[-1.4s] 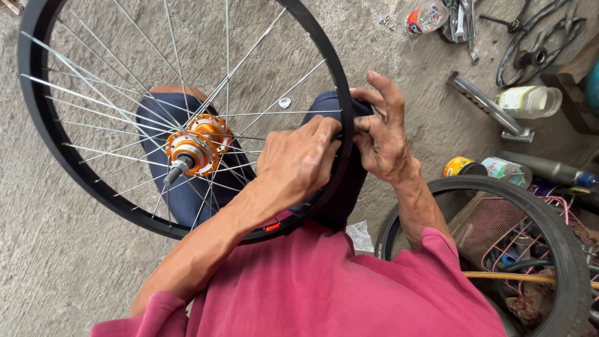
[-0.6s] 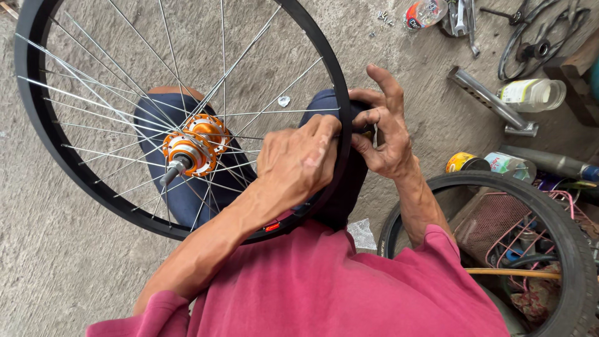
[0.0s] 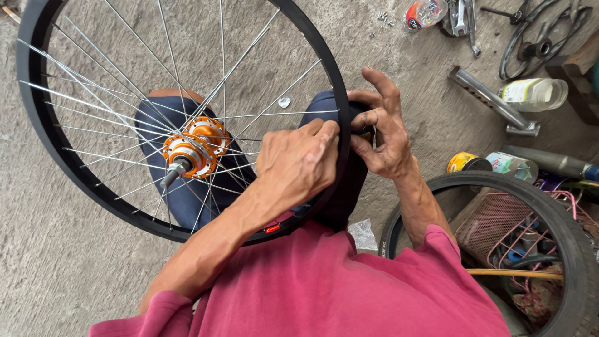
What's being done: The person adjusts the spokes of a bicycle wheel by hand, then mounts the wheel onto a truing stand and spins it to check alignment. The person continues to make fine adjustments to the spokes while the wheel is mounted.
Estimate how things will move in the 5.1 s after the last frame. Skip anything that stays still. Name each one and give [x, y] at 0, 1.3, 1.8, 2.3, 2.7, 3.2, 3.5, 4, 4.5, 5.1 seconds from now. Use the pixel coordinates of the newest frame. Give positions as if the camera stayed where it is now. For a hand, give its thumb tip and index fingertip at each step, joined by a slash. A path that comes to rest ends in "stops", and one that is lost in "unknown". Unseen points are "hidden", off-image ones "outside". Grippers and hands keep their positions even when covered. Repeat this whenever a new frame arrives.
black bicycle wheel with orange hub: [190, 127] [190, 127] [205, 128] [163, 136] [197, 105] [182, 106] [184, 105] [179, 92] [186, 108] [182, 107]
left hand: [333, 141]/[331, 137] [335, 137]/[332, 130] [327, 173]/[331, 151] [214, 208]/[204, 178] [215, 154]/[199, 153] [210, 147]/[193, 146] [209, 147]/[191, 145] [202, 146]/[184, 145] [207, 162]/[188, 159] [222, 102]/[222, 91]
right hand: [343, 139]/[354, 125] [362, 118]/[365, 109] outside unknown

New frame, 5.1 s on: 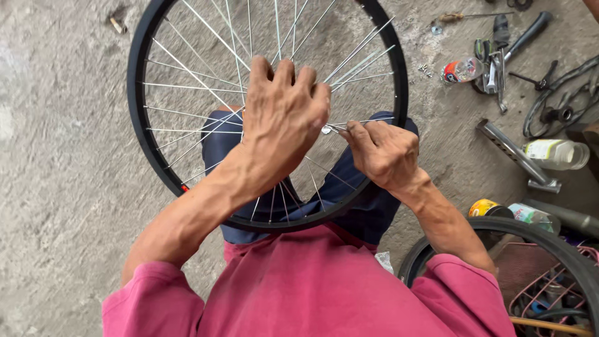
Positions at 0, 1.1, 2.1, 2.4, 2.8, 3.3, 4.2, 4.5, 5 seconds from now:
black bicycle wheel with orange hub: [271, 103] [279, 107] [285, 147] [264, 148] [263, 136] [251, 147] [240, 160] stops
left hand: [309, 101]/[310, 93] [320, 196]/[334, 177] [337, 170]/[339, 165] [342, 172]/[333, 167] [342, 171]/[358, 158] [343, 160]/[351, 144] [342, 164]/[344, 150] stops
right hand: [344, 130]/[351, 122] [351, 170]/[342, 155] unknown

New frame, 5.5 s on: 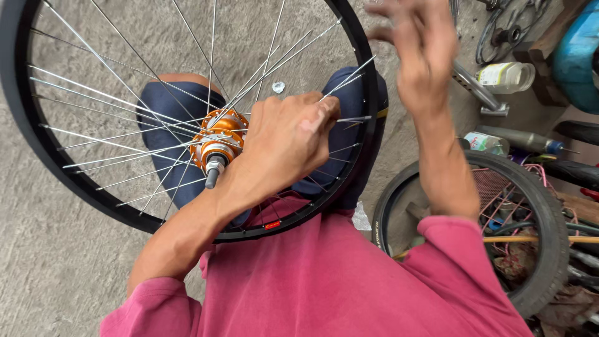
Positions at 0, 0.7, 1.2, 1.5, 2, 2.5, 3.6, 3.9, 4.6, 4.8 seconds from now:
left hand: [325, 122]/[329, 116] [315, 151]/[322, 137] [317, 152]/[322, 135] [317, 151]/[322, 134] [317, 150]/[322, 131] [309, 143]/[321, 125] [305, 143]/[319, 123] [303, 144]/[319, 123] [308, 146]/[319, 128] [306, 146]/[316, 131]
right hand: [398, 18]/[389, 14] [360, 122]/[365, 128] [372, 118]/[378, 117] [358, 131]/[372, 123] [358, 132]/[374, 114] [358, 127]/[368, 121] [355, 125]/[355, 127] [354, 128]/[356, 129] stops

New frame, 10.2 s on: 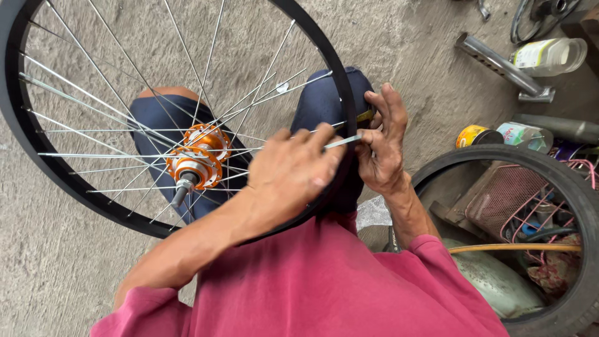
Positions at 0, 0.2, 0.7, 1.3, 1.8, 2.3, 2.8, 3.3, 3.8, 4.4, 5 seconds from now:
black bicycle wheel with orange hub: [190, 134] [189, 134] [212, 127] [220, 121] [214, 119] [211, 117] [202, 122] [204, 124] [202, 124] [203, 127] [212, 126]
left hand: [331, 165]/[332, 148] [338, 171]/[338, 152] [338, 173]/[352, 144] [353, 159]/[361, 136] [349, 152]/[354, 132] [331, 147]/[354, 102] [329, 136]/[333, 97] [329, 135]/[331, 97] [327, 136]/[329, 97] [346, 99]/[344, 88] [357, 101]/[356, 91]
right hand: [355, 137]/[355, 138] [353, 145]/[361, 141] [415, 55]/[409, 51] [369, 26]/[366, 18] [364, 30]/[362, 25] [406, 40]/[409, 33] [369, 92]/[379, 85] [367, 96]/[377, 80] [364, 92]/[373, 77] [366, 87]/[385, 64] [370, 86]/[370, 78]

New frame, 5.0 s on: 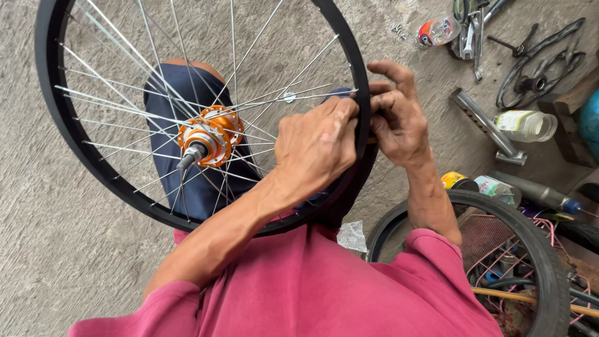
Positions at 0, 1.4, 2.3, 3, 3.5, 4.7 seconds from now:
left hand: [353, 123]/[352, 114] [324, 132]/[328, 127] [327, 133]/[331, 129] [350, 123]/[350, 110] stops
right hand: [366, 112]/[366, 105] [362, 100]/[365, 98] [366, 100]/[371, 102] [359, 106]/[365, 103] [358, 107]/[367, 100] [362, 119]/[373, 105]

